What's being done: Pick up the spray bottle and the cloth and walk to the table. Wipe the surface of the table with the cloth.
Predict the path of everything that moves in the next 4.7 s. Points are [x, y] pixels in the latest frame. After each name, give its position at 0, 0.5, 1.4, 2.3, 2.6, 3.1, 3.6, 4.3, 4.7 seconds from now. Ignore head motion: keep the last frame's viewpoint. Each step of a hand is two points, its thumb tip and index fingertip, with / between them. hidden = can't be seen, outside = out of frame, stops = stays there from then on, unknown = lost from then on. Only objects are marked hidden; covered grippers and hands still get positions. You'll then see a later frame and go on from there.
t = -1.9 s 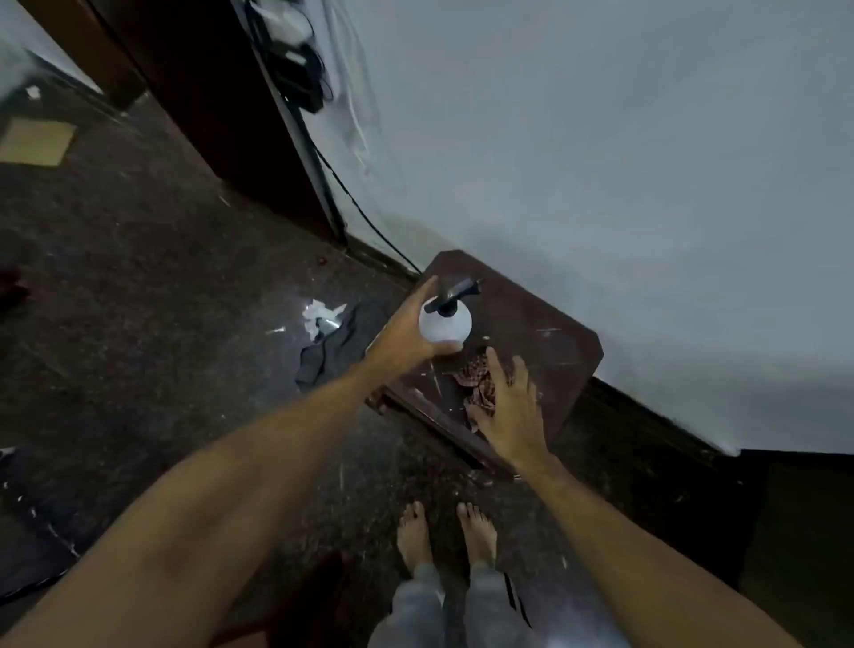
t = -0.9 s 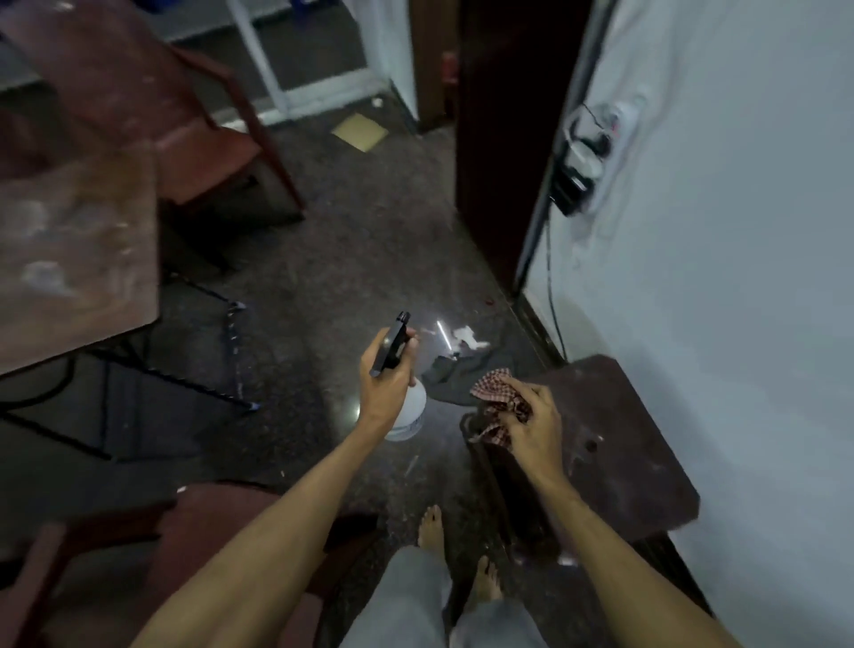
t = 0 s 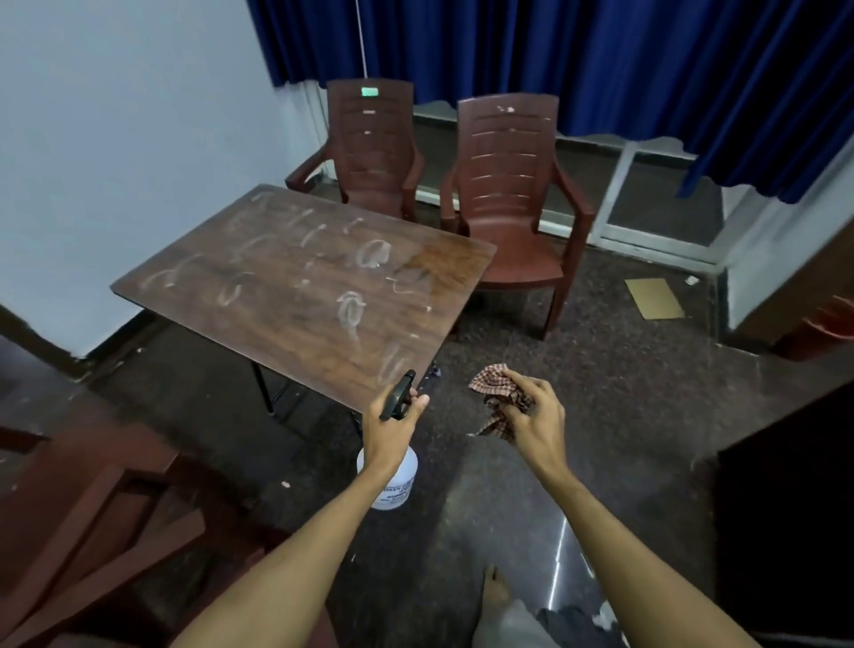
white spray bottle with black nozzle: [396, 478] [388, 370] [294, 309] [262, 251] [261, 241] [255, 239] [251, 243] [210, 215] [190, 206]
red and white checkered cloth: [499, 397] [473, 304] [404, 291] [363, 244] [347, 239] [378, 238] [362, 231] [332, 210] [271, 195]
left hand: [424, 396]/[417, 400] [416, 308]/[407, 315] [336, 264]/[321, 275] [301, 220]/[295, 223] [297, 209]/[292, 213] [297, 210]/[282, 212] [289, 211]/[282, 214] [244, 186]/[236, 191] [223, 179]/[215, 180]
right hand: [504, 409]/[503, 372] [476, 312]/[477, 285] [404, 296]/[411, 277] [359, 248]/[366, 240] [343, 247]/[345, 237] [373, 251]/[377, 235] [353, 245]/[359, 225] [326, 218]/[335, 207] [270, 203]/[267, 191]

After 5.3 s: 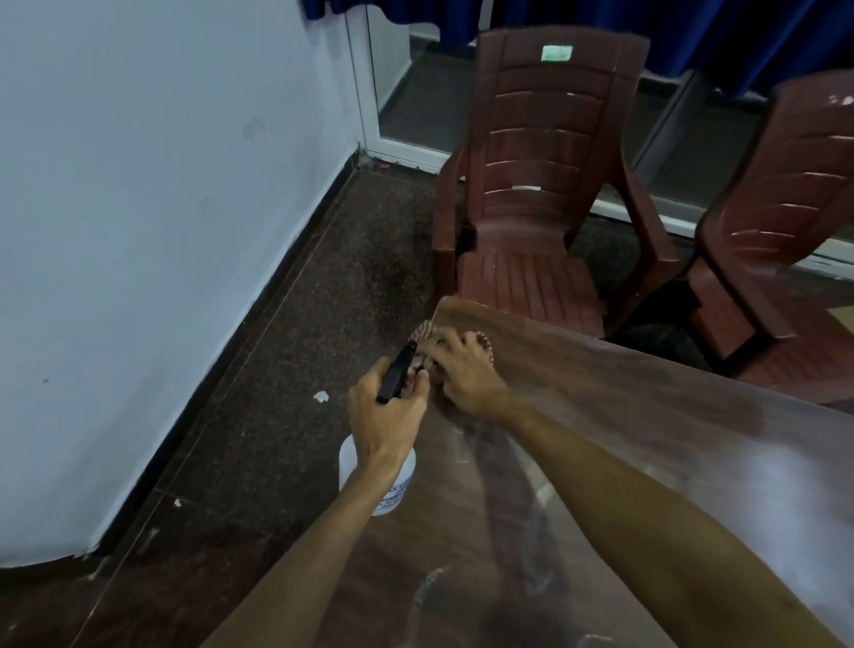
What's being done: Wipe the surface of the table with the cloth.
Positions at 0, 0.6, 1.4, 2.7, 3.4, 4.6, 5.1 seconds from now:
white spray bottle with black nozzle: [388, 481] [561, 633] outside outside outside outside outside
red and white checkered cloth: [446, 345] [747, 495] [583, 527] [510, 563] outside [401, 483] outside
left hand: [422, 369]/[417, 383] [622, 507]/[621, 524] [531, 586]/[528, 616] [442, 570]/[433, 589] outside outside outside
right hand: [453, 381]/[424, 350] [752, 547]/[739, 488] [586, 570]/[562, 522] [509, 607]/[489, 561] outside [401, 521]/[382, 479] outside

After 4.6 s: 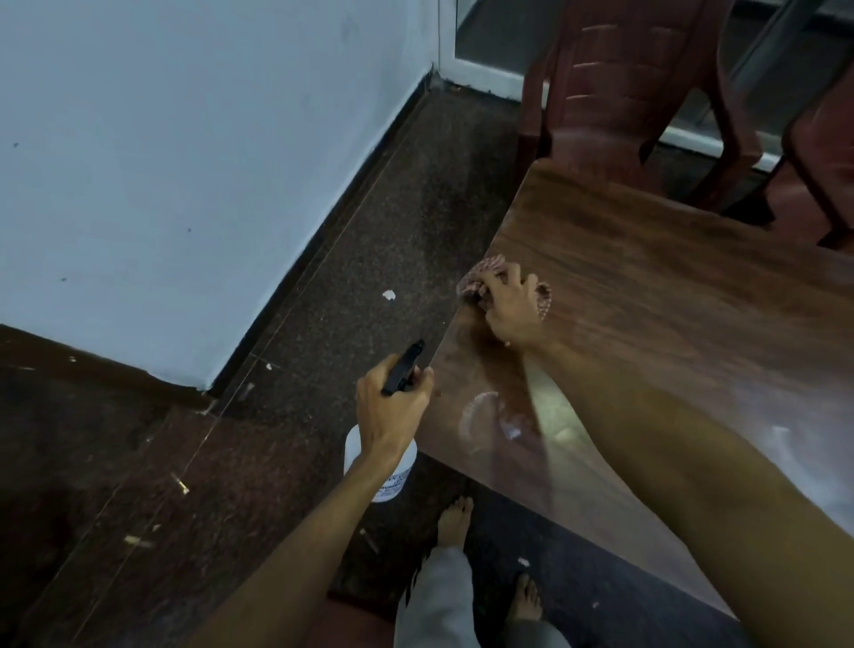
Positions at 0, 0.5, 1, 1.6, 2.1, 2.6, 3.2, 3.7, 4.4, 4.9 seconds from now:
white spray bottle with black nozzle: [390, 472] [382, 565] [440, 605] outside [493, 636] [370, 500] [381, 438] [500, 393] [475, 284] [458, 237]
red and white checkered cloth: [499, 285] [443, 409] [525, 469] [845, 572] [601, 485] [462, 349] [542, 341] [593, 356] [537, 253] [554, 173]
left hand: [428, 372]/[421, 385] [410, 448]/[406, 460] [484, 482]/[482, 491] [646, 577]/[627, 603] [548, 512]/[544, 528] [405, 393]/[401, 404] [428, 343]/[423, 354] [555, 308]/[550, 314] [516, 217]/[516, 222] [500, 180]/[496, 185]
right hand: [497, 312]/[482, 283] [443, 451]/[411, 414] [541, 519]/[505, 471] [811, 599]/[825, 554] [606, 529]/[580, 477] [464, 387]/[440, 347] [541, 384]/[531, 339] [596, 401]/[575, 355] [544, 282]/[516, 247] [547, 197]/[541, 168]

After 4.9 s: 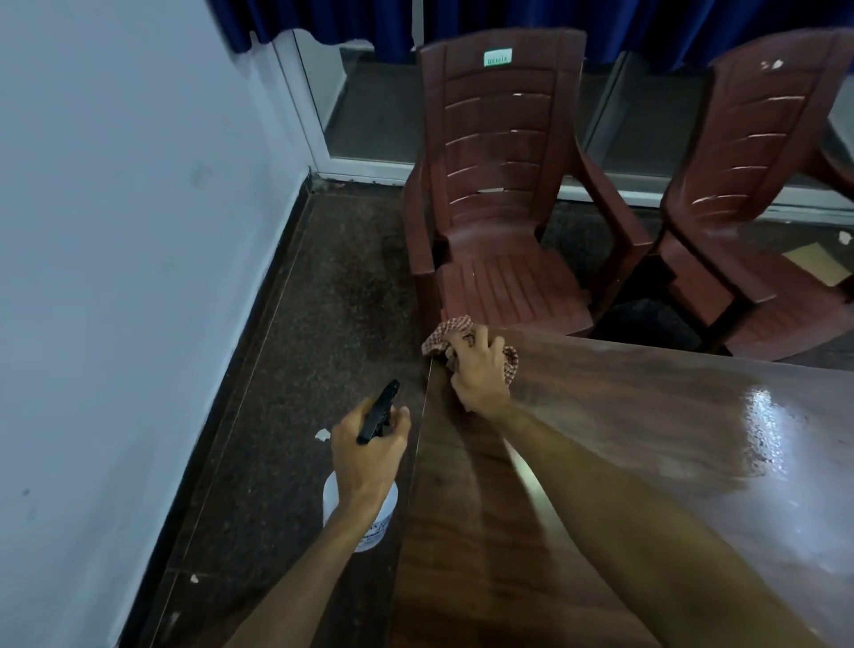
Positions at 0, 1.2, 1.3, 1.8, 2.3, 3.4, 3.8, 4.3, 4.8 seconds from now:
white spray bottle with black nozzle: [370, 517] [576, 595] [617, 633] outside [739, 612] outside outside outside outside
red and white checkered cloth: [464, 347] [722, 441] [684, 481] [831, 501] [826, 436] outside outside outside outside
left hand: [403, 408]/[400, 421] [621, 472]/[620, 489] [657, 504]/[656, 519] [785, 545]/[791, 580] [770, 484]/[770, 503] outside outside outside outside
right hand: [465, 378]/[448, 342] [712, 486]/[704, 443] [688, 543]/[665, 490] [839, 554]/[816, 497] [814, 467]/[804, 428] outside outside outside/[840, 381] outside

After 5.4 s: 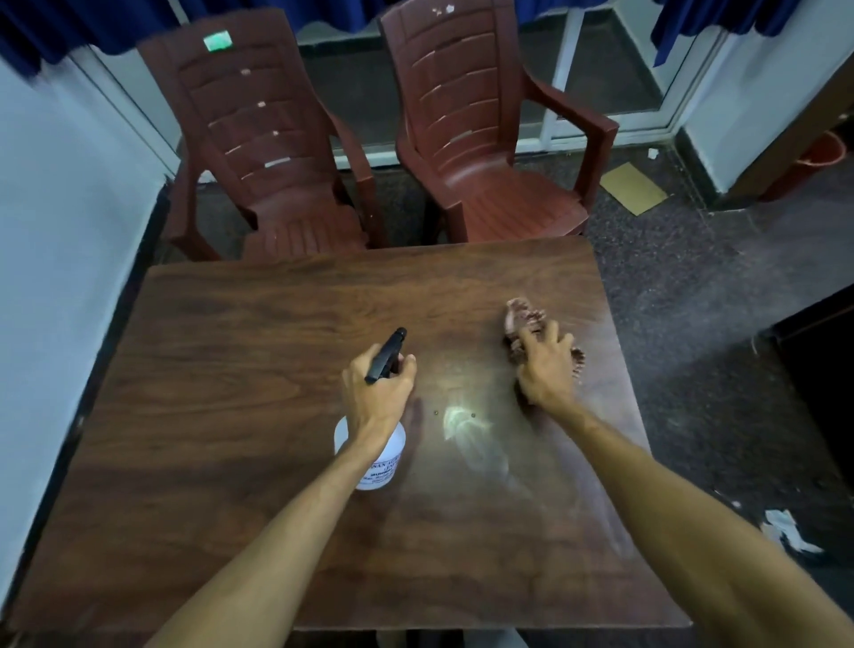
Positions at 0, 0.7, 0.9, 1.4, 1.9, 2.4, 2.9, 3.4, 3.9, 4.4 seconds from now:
white spray bottle with black nozzle: [379, 458] [211, 591] [207, 619] outside outside outside outside outside outside outside
red and white checkered cloth: [535, 335] [351, 429] [397, 437] [523, 503] [307, 582] [210, 599] [449, 557] [579, 561] [649, 529] [577, 523]
left hand: [410, 358]/[404, 372] [253, 467]/[245, 481] [256, 491]/[247, 506] [310, 584]/[297, 611] [239, 630]/[233, 647] outside [279, 646]/outside outside [490, 581]/[485, 596] [500, 531]/[494, 553]
right hand: [528, 370]/[522, 340] [352, 470]/[338, 438] [408, 479]/[393, 436] [512, 538]/[513, 495] [307, 627]/[277, 588] [230, 645]/[199, 604] [448, 606]/[447, 552] [579, 619]/[570, 558] [636, 569]/[632, 518] [596, 581]/[569, 519]

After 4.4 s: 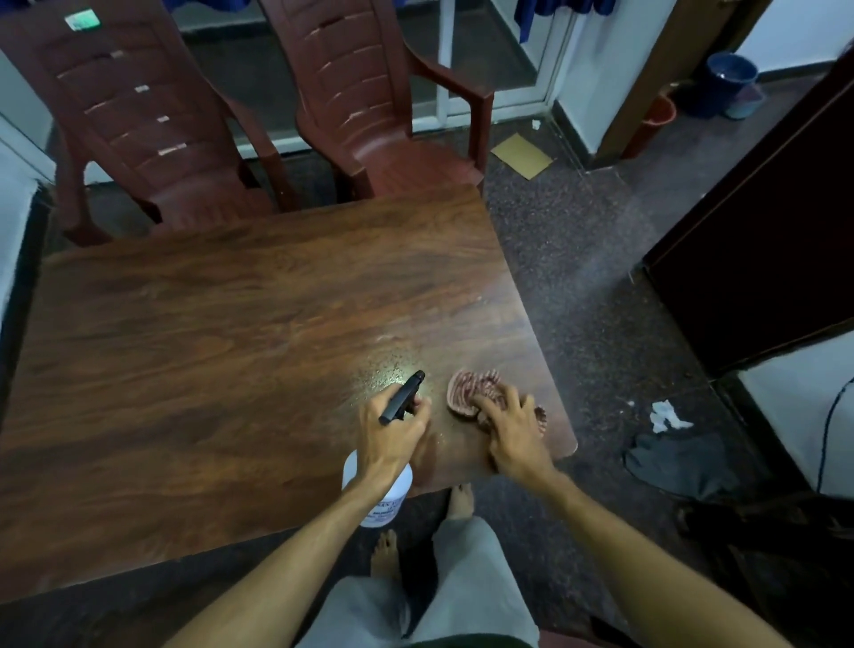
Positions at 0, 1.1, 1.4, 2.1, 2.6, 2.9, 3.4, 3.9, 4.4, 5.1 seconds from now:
white spray bottle with black nozzle: [386, 494] [413, 426] [362, 432] [434, 455] [545, 546] [547, 580] [491, 576] [389, 608] outside outside
red and white checkered cloth: [486, 398] [431, 313] [381, 311] [487, 266] [509, 402] [520, 396] [470, 451] [355, 468] [199, 488] [30, 572]
left hand: [421, 402]/[416, 416] [388, 338]/[390, 349] [341, 343]/[342, 353] [406, 359]/[409, 371] [484, 446]/[493, 459] [479, 483]/[489, 496] [423, 482]/[434, 494] [316, 523]/[328, 538] [172, 587]/[186, 605] [29, 636]/outside
right hand: [504, 436]/[480, 398] [456, 344]/[426, 330] [404, 341]/[376, 324] [501, 281]/[483, 266] [532, 429]/[502, 417] [548, 414]/[517, 404] [501, 458]/[460, 459] [397, 480]/[351, 486] [245, 490]/[197, 502] [72, 568]/[17, 589]

